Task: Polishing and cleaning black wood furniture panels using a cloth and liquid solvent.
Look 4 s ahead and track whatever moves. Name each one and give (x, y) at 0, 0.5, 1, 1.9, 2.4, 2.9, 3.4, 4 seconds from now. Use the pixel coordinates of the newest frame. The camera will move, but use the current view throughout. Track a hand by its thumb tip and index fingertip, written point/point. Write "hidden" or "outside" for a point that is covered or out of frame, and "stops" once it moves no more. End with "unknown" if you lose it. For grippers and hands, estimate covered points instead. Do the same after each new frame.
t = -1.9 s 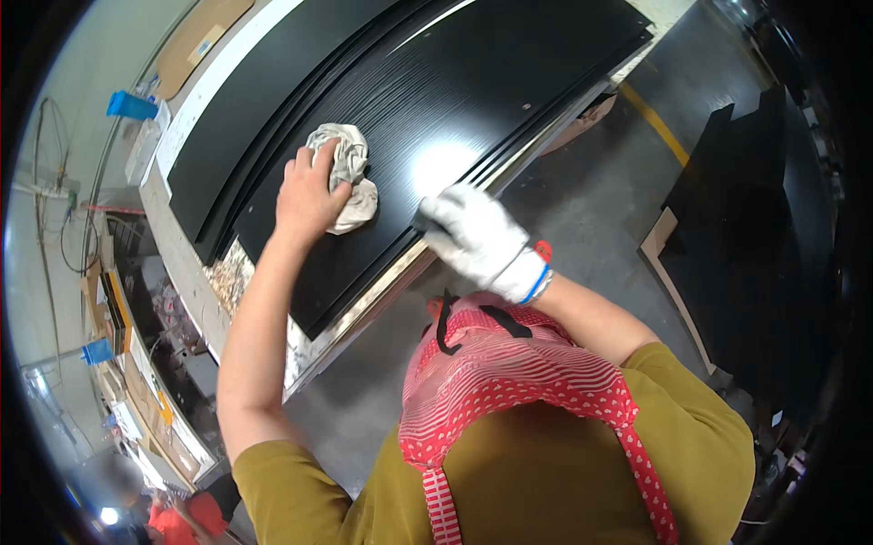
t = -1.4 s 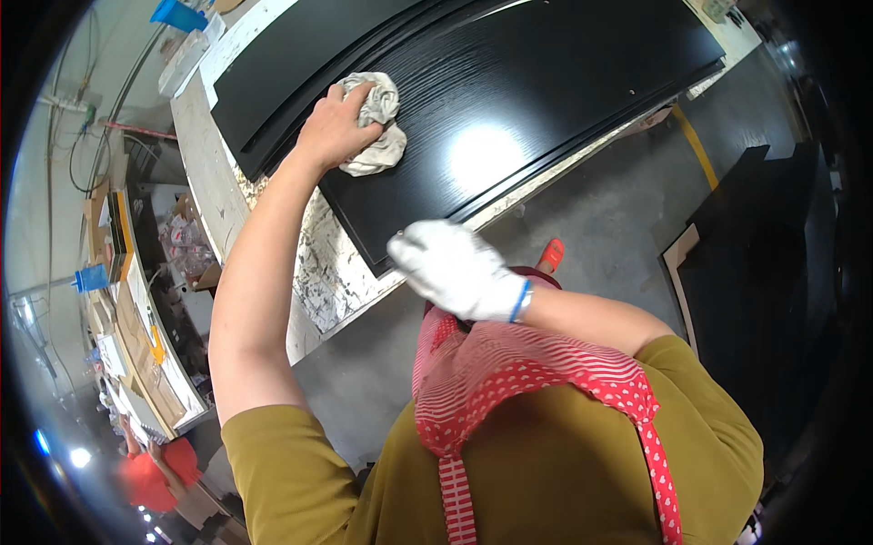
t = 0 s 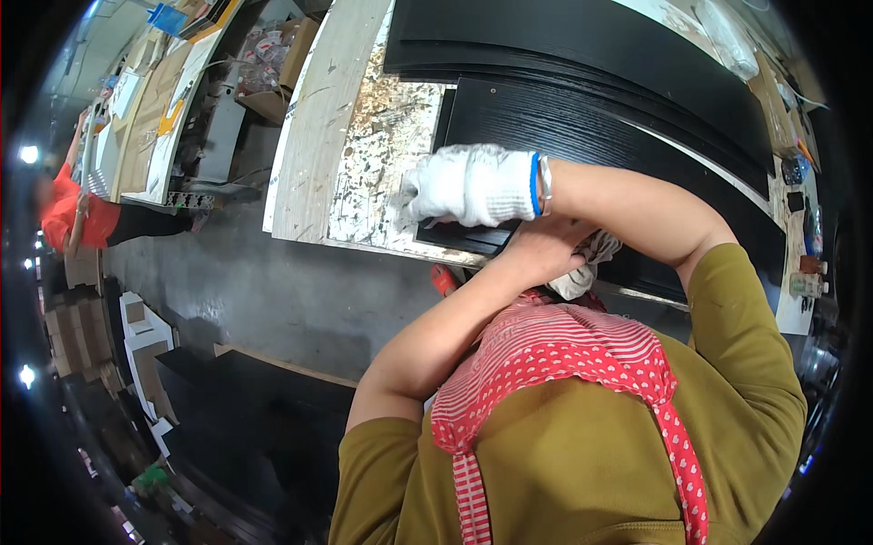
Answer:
crumpled off-white cloth: (582, 267) (572, 254) (591, 244) (573, 266) (570, 227) (533, 201) (530, 206) (599, 151)
small dark sanding block: (422, 194) (429, 176) (440, 133) (569, 124) (629, 127) hidden hidden hidden
left hand: (578, 261)/(602, 218) (579, 241)/(593, 203) (577, 249)/(606, 205) (571, 257)/(588, 217) (547, 249)/(582, 205) (516, 232)/(538, 179) (525, 224)/(533, 172) (590, 178)/(592, 140)
right hand: (432, 214)/(413, 214) (439, 177)/(428, 173) (454, 125)/(444, 118) (480, 91)/(491, 84) (628, 130)/(633, 132) (745, 203)/(741, 195) (790, 226)/(791, 223) (768, 231)/(768, 219)

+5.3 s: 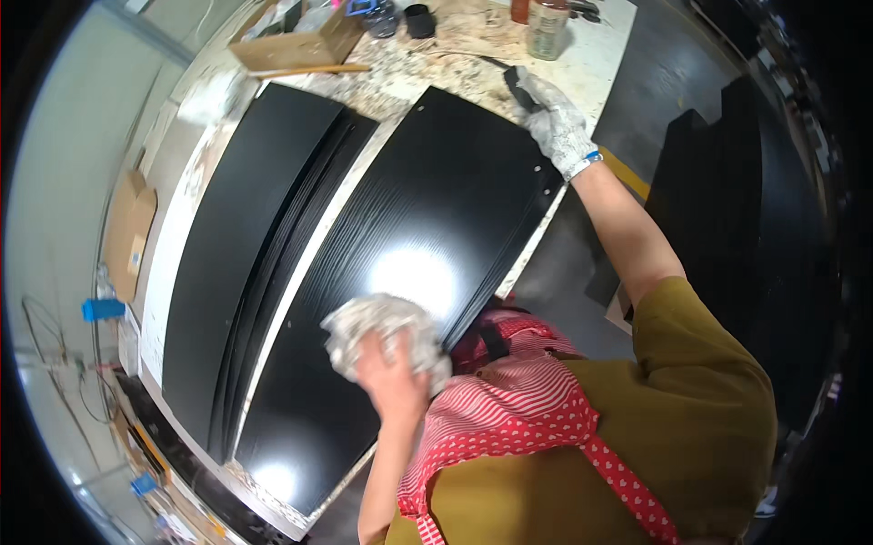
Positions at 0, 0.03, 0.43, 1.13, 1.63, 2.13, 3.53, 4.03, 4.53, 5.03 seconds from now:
crumpled off-white cloth: (382, 335) (408, 310) (494, 187) (301, 338) (231, 308) (381, 429) (345, 256) (340, 250) (340, 242) (299, 265)
small dark sanding block: (517, 87) (518, 86) (528, 93) (507, 89) (488, 72) (482, 73) (445, 98) (579, 176) (525, 228) (508, 237)
long black wood panel: (393, 279) (393, 279) (393, 279) (397, 286) (359, 246) (393, 295) (386, 301) (378, 290) stops
left hand: (394, 379)/(376, 350) (418, 363)/(412, 328) (477, 228)/(492, 182) (317, 340)/(281, 302) (242, 306)/(244, 305) (362, 435)/(359, 414) (345, 246)/(319, 235) (343, 238)/(322, 228) (342, 230)/(323, 222) (294, 267)/(259, 243)
right hand: (529, 81)/(517, 74) (530, 80)/(517, 74) (536, 96)/(526, 78) (517, 91)/(505, 92) (498, 57)/(487, 62) (493, 63)/(482, 63) (455, 109)/(435, 90) (584, 185)/(567, 161) (532, 232)/(527, 203) (509, 257)/(511, 230)

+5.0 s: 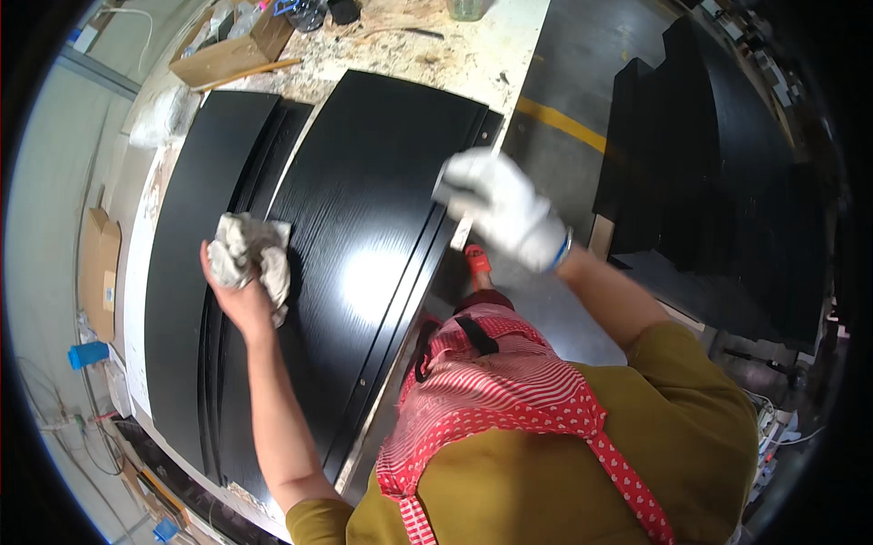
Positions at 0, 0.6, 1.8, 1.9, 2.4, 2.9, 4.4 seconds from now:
crumpled off-white cloth: (252, 259) (252, 435) (243, 438) (246, 437) (266, 452) (343, 463) (314, 476)
small dark sanding block: (449, 187) (414, 247) (315, 495) (304, 497) (244, 501) hidden hidden
left hand: (247, 262)/(211, 244) (261, 447)/(235, 429) (248, 445)/(220, 425) (249, 444)/(220, 424) (276, 456)/(242, 437) (328, 460)/(309, 444) (333, 492)/(300, 468)
right hand: (454, 207)/(449, 178) (419, 262)/(414, 248) (328, 499)/(311, 493) (321, 516)/(308, 510) (263, 508)/(243, 500) (304, 518)/(305, 521) (239, 326)/(241, 311)

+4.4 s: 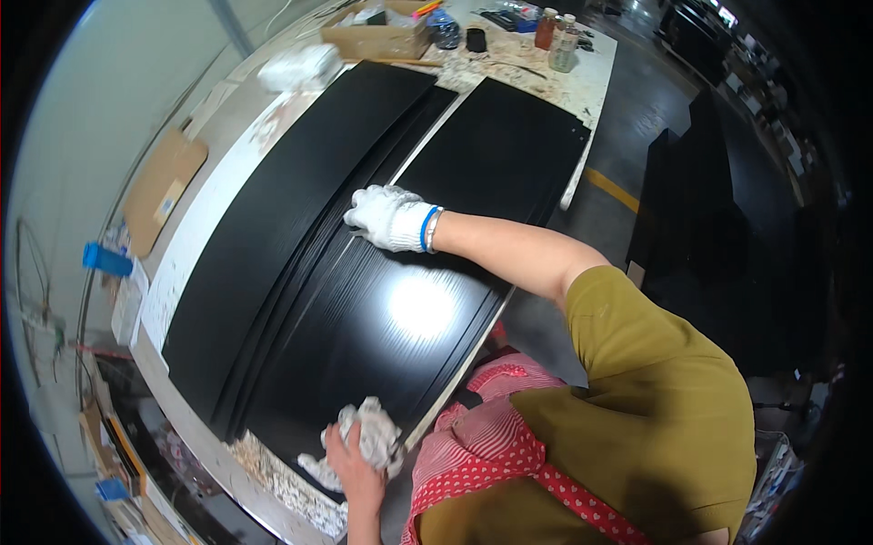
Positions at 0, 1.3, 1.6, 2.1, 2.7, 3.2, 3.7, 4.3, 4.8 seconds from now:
crumpled off-white cloth: (366, 439) (374, 405) (347, 517) (339, 527) (342, 504) (343, 373) (304, 401) (279, 438) (251, 394)
left hand: (381, 465)/(354, 424) (411, 406)/(381, 398) (333, 513)/(317, 526) (347, 514)/(330, 524) (347, 503)/(326, 510) (355, 374)/(334, 369) (309, 390)/(292, 382) (292, 436)/(273, 436) (264, 386)/(247, 377)
right hand: (359, 232)/(361, 224) (445, 138)/(433, 131) (442, 138)/(432, 129) (445, 134)/(435, 126) (443, 137)/(434, 129) (443, 139)/(435, 129) (441, 142)/(434, 132) (440, 144)/(436, 133) (434, 141)/(432, 137)

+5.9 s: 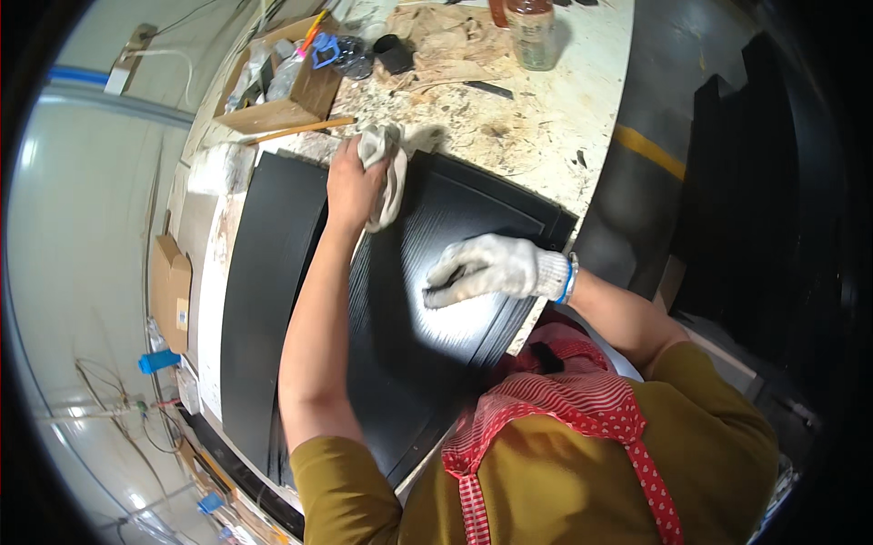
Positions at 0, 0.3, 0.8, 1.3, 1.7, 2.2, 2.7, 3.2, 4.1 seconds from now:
crumpled off-white cloth: (385, 172) (393, 161) (421, 149) (229, 232) (298, 388) (315, 393) (273, 287) (400, 167) (516, 195)
small dark sanding block: (436, 292) (426, 327) (418, 323) (417, 316) (414, 303) (414, 281) (403, 327) (399, 341) hidden
left hand: (393, 170)/(382, 149) (400, 154)/(388, 127) (423, 144)/(423, 119) (209, 212)/(215, 199) (290, 372)/(279, 356) (326, 380)/(320, 369) (260, 276)/(249, 249) (405, 155)/(396, 133) (550, 231)/(561, 221)
right hand: (450, 302)/(431, 290) (431, 348)/(417, 324) (423, 341)/(413, 318) (423, 336)/(413, 313) (432, 314)/(412, 297) (420, 286)/(416, 269) (399, 354)/(399, 319) (400, 359)/(395, 332) (397, 355)/(386, 318)

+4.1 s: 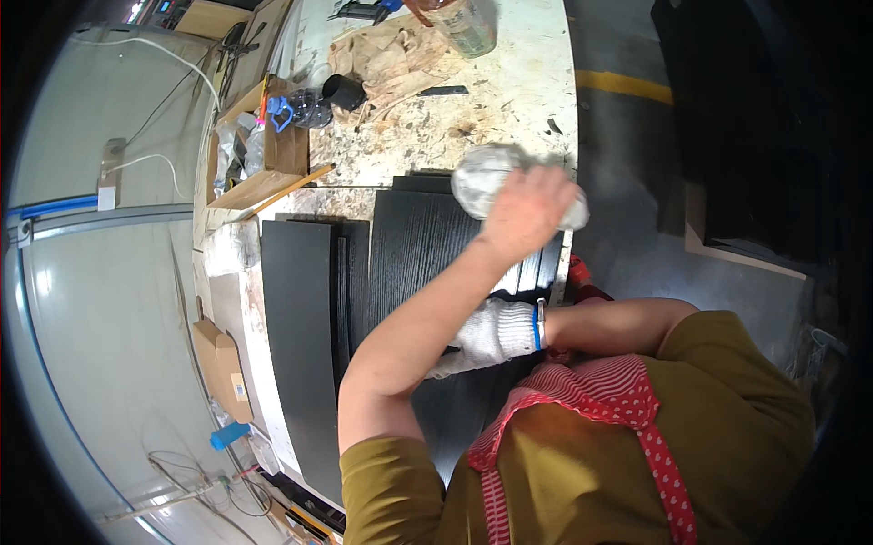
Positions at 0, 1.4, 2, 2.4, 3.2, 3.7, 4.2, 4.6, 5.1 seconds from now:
crumpled off-white cloth: (502, 187) (488, 211) (338, 383) (388, 439) outside (473, 535) (444, 475) (438, 421) (431, 412)
small dark sanding block: hidden (426, 369) (423, 357) (429, 329) (442, 171) (449, 75) (471, 111) (535, 146) (553, 135)
long black wood panel: (430, 354) (430, 354) (430, 354) (449, 355) (456, 423) (456, 413) (448, 350) (454, 340) (455, 343)
left hand: (546, 210)/(554, 196) (517, 210)/(538, 180) (341, 347)/(331, 342) (394, 416)/(371, 405) (433, 522)/(409, 517) (490, 493)/(459, 484) (413, 461)/(407, 455) (418, 402)/(399, 399) (446, 410)/(409, 400)
right hand: (431, 376)/(414, 343) (431, 385)/(424, 361) (421, 379)/(417, 355) (446, 328)/(425, 326) (480, 18)/(460, 5) (462, 77)/(443, 79) (480, 95)/(459, 99) (550, 134)/(526, 142) (569, 125)/(546, 121)

